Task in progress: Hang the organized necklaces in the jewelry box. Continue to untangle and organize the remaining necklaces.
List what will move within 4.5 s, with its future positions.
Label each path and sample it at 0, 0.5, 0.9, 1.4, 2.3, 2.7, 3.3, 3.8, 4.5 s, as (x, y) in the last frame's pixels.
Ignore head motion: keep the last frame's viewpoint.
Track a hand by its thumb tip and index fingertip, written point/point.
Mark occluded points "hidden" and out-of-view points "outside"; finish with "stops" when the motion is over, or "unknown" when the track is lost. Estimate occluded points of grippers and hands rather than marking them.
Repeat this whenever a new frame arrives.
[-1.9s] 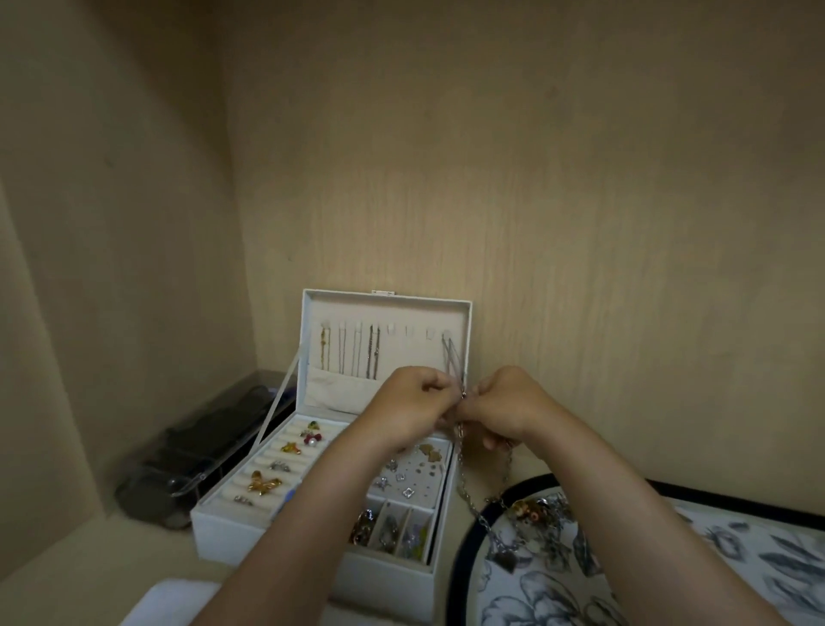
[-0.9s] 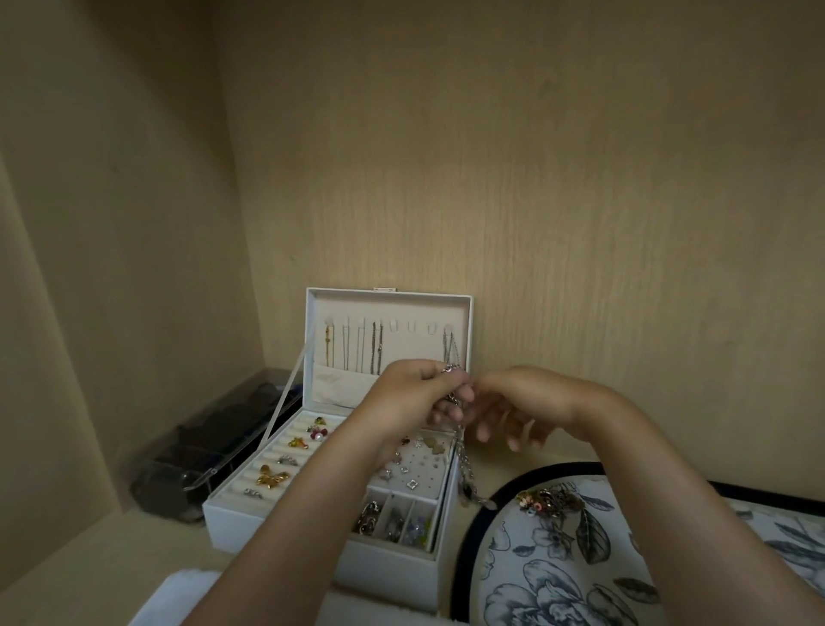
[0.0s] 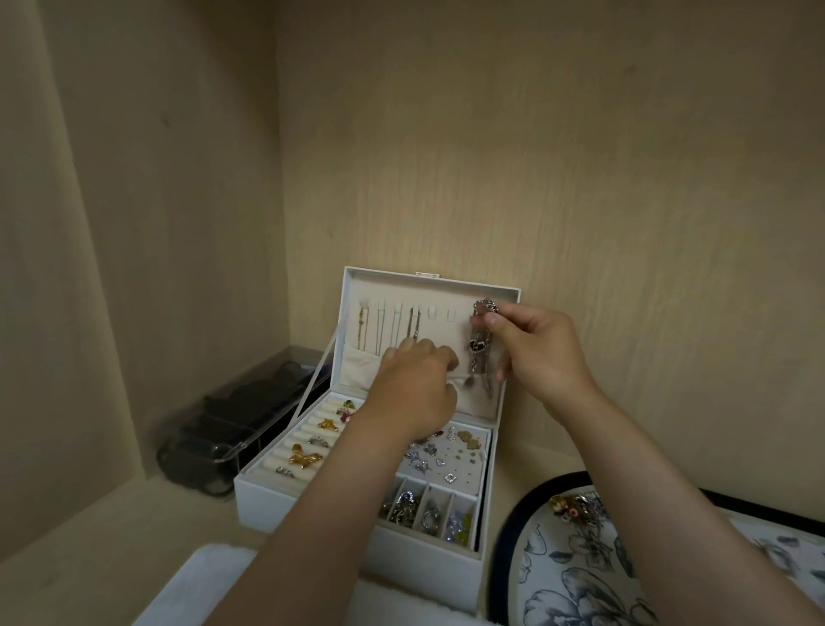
tangled gold necklaces with charms: (576, 509) (576, 509) (576, 509) (576, 509) (597, 511) (633, 547) (621, 535) (618, 526) (660, 532)
left hand: (449, 377)/(457, 357) (459, 383)/(461, 369) (458, 383)/(462, 372) (460, 381)/(462, 373) (585, 492)/(591, 500) (620, 537)/(643, 545) (641, 538)/(637, 521) (644, 507)/(641, 521) (574, 480)/(550, 482)
right hand: (487, 314)/(476, 310) (483, 363)/(467, 346) (492, 382)/(470, 373) (476, 365)/(468, 363) (605, 530)/(594, 510) (670, 548)/(679, 558) (686, 538)/(655, 528) (659, 539)/(660, 543) (735, 455)/(719, 458)

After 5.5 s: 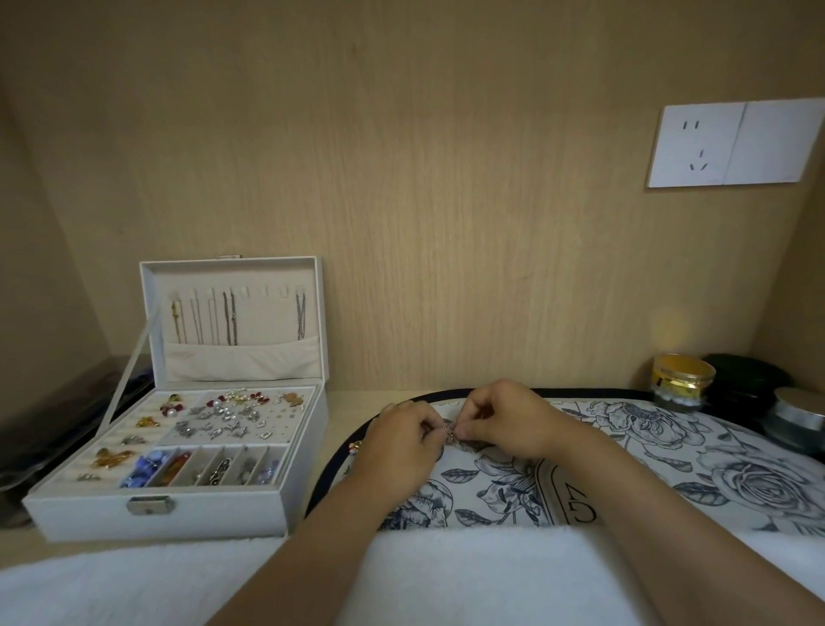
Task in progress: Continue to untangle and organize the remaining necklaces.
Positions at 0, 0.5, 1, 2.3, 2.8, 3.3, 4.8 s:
tangled gold necklaces with charms: (450, 436) (436, 392) (436, 413) (431, 414) (440, 432) (425, 407) (435, 415)
left hand: (444, 426)/(446, 429) (429, 375)/(436, 383) (422, 390)/(423, 413) (400, 383)/(390, 406) (436, 427)/(428, 421) (415, 382)/(427, 419) (427, 407)/(437, 402)
right hand: (455, 431)/(458, 432) (438, 388)/(436, 388) (448, 415)/(439, 411) (452, 387)/(466, 398) (460, 413)/(452, 403) (434, 395)/(434, 415) (443, 403)/(442, 417)

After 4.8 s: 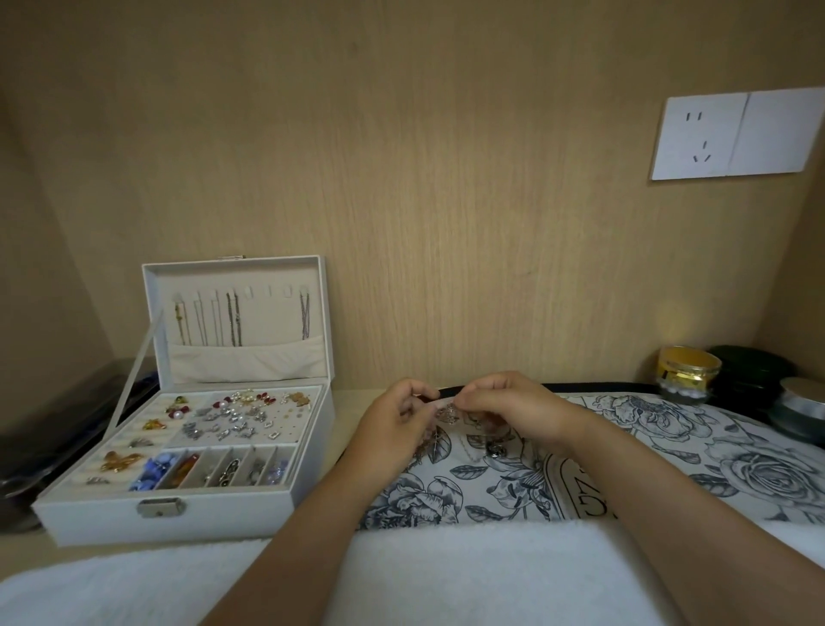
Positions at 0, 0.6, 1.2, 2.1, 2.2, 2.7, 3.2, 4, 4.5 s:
tangled gold necklaces with charms: (442, 412) (450, 427) (453, 432) (433, 428) (438, 430) (421, 425) (422, 425) (429, 430) (413, 443)
left hand: (434, 405)/(444, 399) (455, 415)/(452, 412) (448, 430)/(454, 420) (426, 395)/(440, 400) (434, 393)/(442, 412) (425, 379)/(417, 407) (404, 366)/(408, 388) (420, 370)/(416, 395) (378, 397)/(382, 383)
right hand: (450, 399)/(450, 414) (450, 414)/(443, 414) (455, 390)/(453, 416) (435, 410)/(470, 427) (438, 410)/(469, 426) (468, 361)/(474, 375) (449, 370)/(448, 379) (451, 363)/(466, 380) (450, 460)/(449, 444)

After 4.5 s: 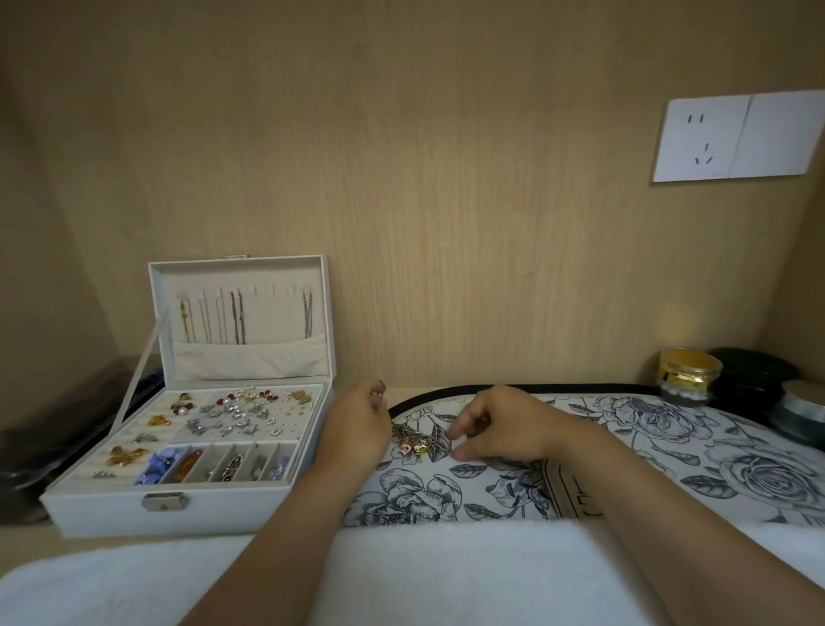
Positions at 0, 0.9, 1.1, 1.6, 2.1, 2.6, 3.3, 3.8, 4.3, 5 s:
tangled gold necklaces with charms: (414, 441) (424, 433) (432, 432) (439, 431) (441, 435) (445, 430) (445, 424) (419, 440) (428, 424) (434, 423)
left hand: (379, 396)/(383, 382) (426, 438)/(428, 421) (417, 433)/(422, 430) (407, 430)/(429, 435) (427, 425)/(438, 426) (442, 425)/(446, 426) (425, 398)/(426, 412) (394, 407)/(404, 395) (418, 408)/(421, 416) (423, 393)/(433, 389)
right hand: (449, 459)/(449, 443) (453, 437)/(444, 437) (468, 430)/(464, 434) (463, 432)/(454, 426) (456, 426)/(451, 421) (448, 440)/(453, 441) (460, 378)/(457, 395) (456, 410)/(446, 411) (436, 431)/(434, 421) (441, 400)/(445, 428)

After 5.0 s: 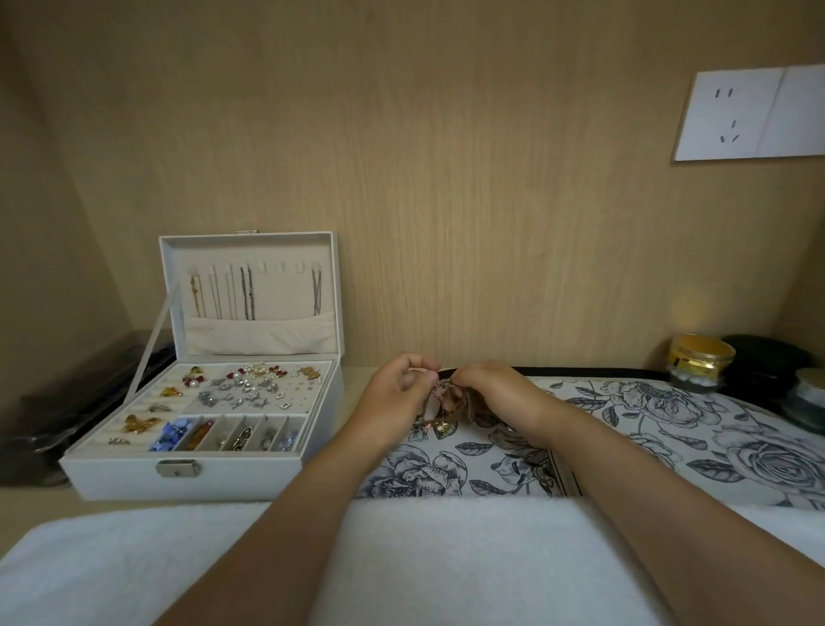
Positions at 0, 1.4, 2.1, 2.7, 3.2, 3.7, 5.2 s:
tangled gold necklaces with charms: (441, 401) (444, 403) (444, 404) (443, 405) (448, 404) (460, 377) (465, 393)
left hand: (431, 372)/(441, 368) (438, 375)/(447, 359) (444, 378)/(446, 376) (436, 370)/(437, 380) (427, 368)/(431, 393) (448, 363)/(459, 382) (409, 344)/(422, 347)
right hand: (449, 379)/(452, 406) (451, 392)/(449, 397) (445, 369)/(450, 389) (444, 382)/(455, 408) (453, 380)/(467, 398) (457, 338)/(446, 363) (491, 335)/(506, 343)

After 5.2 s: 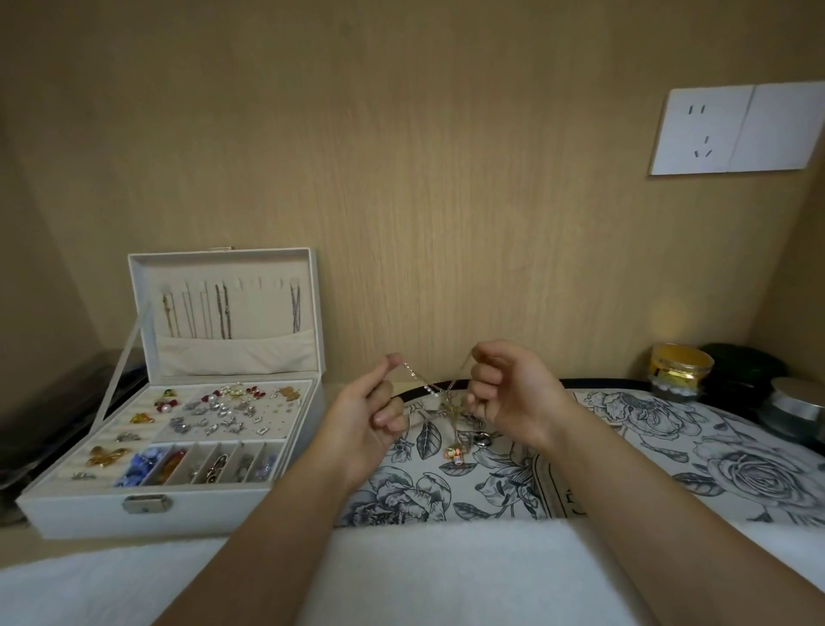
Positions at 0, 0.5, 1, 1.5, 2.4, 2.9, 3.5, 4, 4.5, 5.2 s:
tangled gold necklaces with charms: (447, 412) (435, 413) (435, 423) (449, 426) (425, 405) (433, 393) (435, 396) (442, 395) (440, 401) (437, 402)
left hand: (390, 363)/(404, 365) (357, 381)/(367, 391) (391, 383)/(404, 369) (446, 413)/(443, 411) (423, 349)/(428, 366) (434, 342)/(429, 373) (444, 379)/(451, 374) (451, 378)/(448, 374) (448, 373)/(445, 368) (433, 369)/(443, 360)
right hand: (474, 351)/(488, 360) (463, 367)/(455, 378) (470, 388)/(465, 395) (455, 404)/(440, 401) (444, 392)/(448, 403) (439, 379)/(438, 383) (458, 368)/(454, 375) (450, 374)/(455, 370) (457, 373)/(461, 370) (448, 389)/(445, 378)

